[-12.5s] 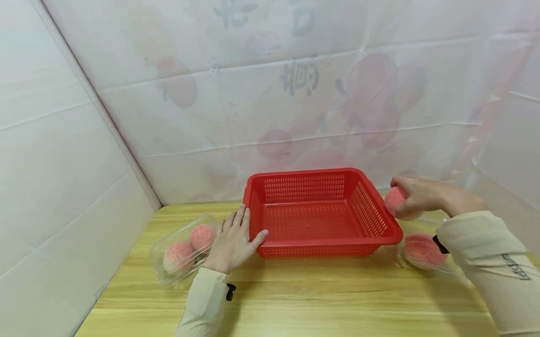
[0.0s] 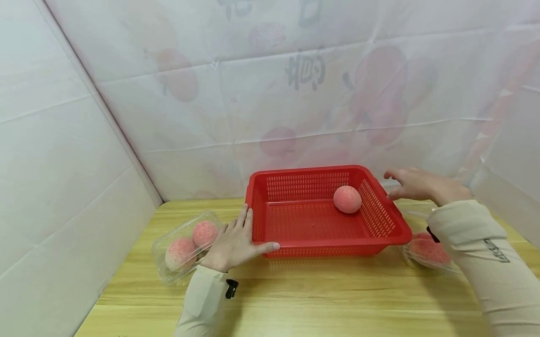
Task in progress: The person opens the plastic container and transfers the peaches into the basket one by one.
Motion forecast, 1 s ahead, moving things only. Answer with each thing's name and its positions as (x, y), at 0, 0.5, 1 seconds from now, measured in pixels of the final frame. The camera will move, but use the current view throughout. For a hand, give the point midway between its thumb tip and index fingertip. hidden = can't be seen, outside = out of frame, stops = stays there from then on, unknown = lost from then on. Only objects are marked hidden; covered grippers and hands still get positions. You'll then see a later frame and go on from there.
right hand: (398, 190) (403, 196) (407, 203)

